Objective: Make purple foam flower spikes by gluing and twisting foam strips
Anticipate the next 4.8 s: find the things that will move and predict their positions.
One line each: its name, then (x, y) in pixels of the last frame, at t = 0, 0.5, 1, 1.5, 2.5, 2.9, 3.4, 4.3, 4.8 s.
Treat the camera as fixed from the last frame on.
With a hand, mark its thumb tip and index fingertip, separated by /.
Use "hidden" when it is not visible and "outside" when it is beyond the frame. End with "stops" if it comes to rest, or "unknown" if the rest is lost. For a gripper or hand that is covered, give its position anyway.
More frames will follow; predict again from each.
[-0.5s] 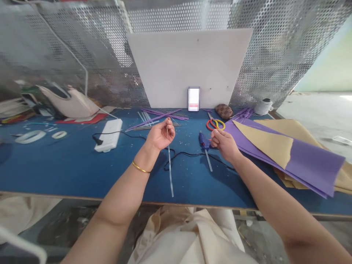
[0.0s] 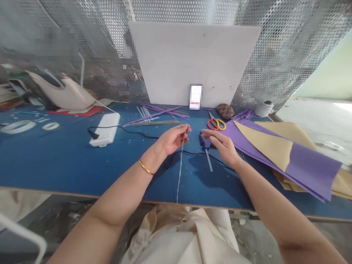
thin wire stem with white tape: (181, 164) (187, 170) (191, 171) (178, 140) (220, 154) (219, 150) (216, 150) (223, 146) (222, 150)
left hand: (188, 126)/(188, 127) (203, 139)/(202, 140) (203, 140)/(202, 141) (159, 116)/(160, 117) (164, 110)/(165, 107) (145, 132)/(145, 117) (126, 128)/(115, 108) (164, 142)/(169, 137) (160, 104)/(161, 92)
right hand: (210, 137)/(203, 132) (232, 124)/(211, 125) (244, 120)/(211, 122) (226, 125)/(212, 126) (214, 133)/(212, 135) (215, 132)/(213, 134) (212, 134)/(210, 137) (220, 129)/(220, 131) (216, 131)/(213, 131)

